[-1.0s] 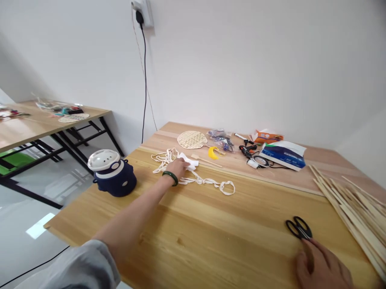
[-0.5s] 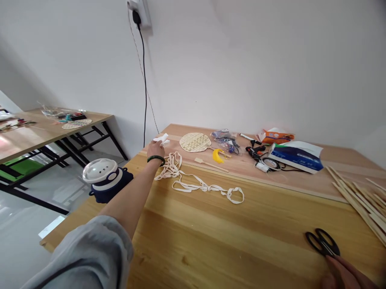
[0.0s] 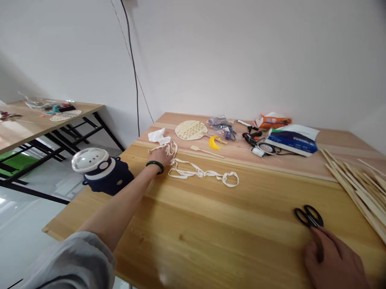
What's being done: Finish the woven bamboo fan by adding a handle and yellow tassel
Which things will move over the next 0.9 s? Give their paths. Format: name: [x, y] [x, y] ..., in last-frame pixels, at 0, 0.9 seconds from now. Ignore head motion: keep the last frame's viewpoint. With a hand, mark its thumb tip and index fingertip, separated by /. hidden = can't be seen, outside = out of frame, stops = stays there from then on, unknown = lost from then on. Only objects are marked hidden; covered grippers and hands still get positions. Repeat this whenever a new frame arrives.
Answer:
tangled cream ribbon: [178, 165] [168, 183]
black scissors: [312, 222] [292, 225]
left hand: [171, 155]/[167, 148] [144, 188]/[146, 188]
right hand: [311, 244]/[309, 228] [303, 236]/[295, 218]

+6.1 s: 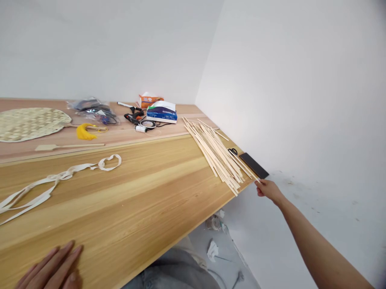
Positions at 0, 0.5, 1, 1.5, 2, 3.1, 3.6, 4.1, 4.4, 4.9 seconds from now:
flat bamboo strip: [245, 168] [211, 165] [191, 173] stops
flat bamboo strip: hidden hidden hidden hidden hidden hidden [225, 133] [220, 133] [200, 143] [187, 158]
right hand: [253, 181]/[255, 184] [227, 187]/[225, 186] [241, 189]/[243, 191] [258, 169]/[255, 176] [285, 154]/[277, 163] [223, 147]/[225, 146] [227, 143]/[228, 143] [219, 143]/[221, 147] [211, 154]/[211, 160] [212, 153]/[211, 159]

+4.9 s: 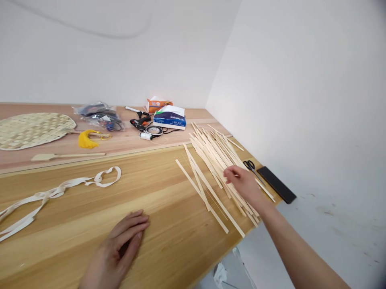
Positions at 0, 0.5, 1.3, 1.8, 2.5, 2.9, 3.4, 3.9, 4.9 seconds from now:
flat bamboo strip: [201, 196] [201, 196] [201, 196] [201, 196] [201, 196] [201, 196] [202, 195] [203, 191] [149, 195]
flat bamboo strip: [197, 178] [197, 178] [197, 178] [197, 178] [170, 192] [162, 195] [160, 193] [157, 199] hidden
bunch of flat bamboo strips: hidden hidden [222, 180] [171, 204] [165, 208] [157, 203] [156, 201] [160, 204] [152, 203]
left hand: [143, 235]/[151, 225] [142, 238]/[150, 230] [155, 225]/[163, 217] [174, 191]/[178, 189] [165, 191]/[171, 187] [162, 190]/[163, 186] [163, 191]/[165, 186] [168, 194]/[170, 191] [158, 191]/[162, 190]
right hand: [227, 172]/[226, 178] [308, 259]/[307, 249] [232, 198]/[234, 204] [206, 201]/[206, 201] [183, 212]/[183, 217] [191, 213]/[190, 214] [217, 212]/[217, 215] [217, 203]/[215, 207] [253, 242]/[255, 248]

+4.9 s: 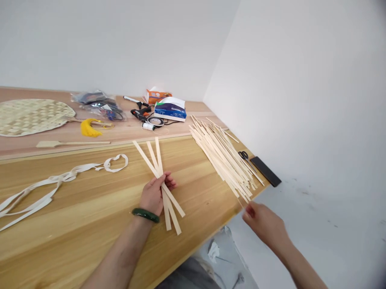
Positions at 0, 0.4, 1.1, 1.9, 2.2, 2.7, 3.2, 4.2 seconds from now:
bunch of flat bamboo strips: [162, 185] [164, 185] [165, 187] [164, 185] [170, 185] [167, 184] [160, 182] [152, 182]
left hand: [166, 175]/[170, 173] [172, 175]/[173, 174] [174, 174]/[175, 173] [173, 172]/[175, 172] [177, 173]/[180, 172] [176, 173]/[178, 173] [170, 170]/[173, 170] [158, 165]/[159, 163]

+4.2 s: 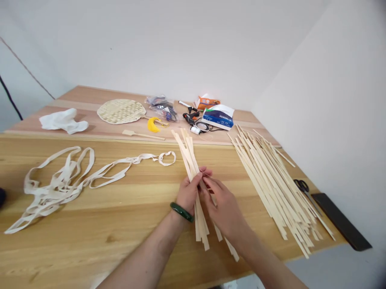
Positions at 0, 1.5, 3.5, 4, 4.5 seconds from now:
bunch of flat bamboo strips: [197, 186] [210, 197] [200, 197] stops
left hand: [205, 172]/[205, 169] [225, 185]/[225, 188] [209, 175]/[210, 176] [203, 172]/[207, 172] [206, 173]/[209, 172]
right hand: [207, 189]/[201, 179] [301, 144]/[298, 144] unknown

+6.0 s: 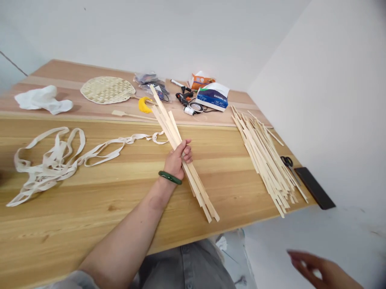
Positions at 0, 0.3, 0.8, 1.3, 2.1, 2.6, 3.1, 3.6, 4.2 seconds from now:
bunch of flat bamboo strips: [183, 157] [198, 81] [208, 134] [207, 132] [209, 134] [183, 119] [184, 122] [188, 123] [188, 123]
left hand: [189, 139]/[190, 142] [221, 96]/[225, 114] [225, 140]/[224, 139] [222, 129]/[218, 138] [206, 151]/[206, 150] [191, 165]/[198, 168] [189, 165]/[197, 168] [190, 165]/[196, 167] [193, 165]/[196, 167]
right hand: [288, 258]/[284, 251] [227, 171]/[220, 131] [198, 153]/[207, 103] [202, 142]/[218, 109] [220, 159]/[216, 159] [201, 132]/[200, 126] [201, 126]/[201, 121] [235, 127]/[237, 121] [261, 151]/[265, 150]

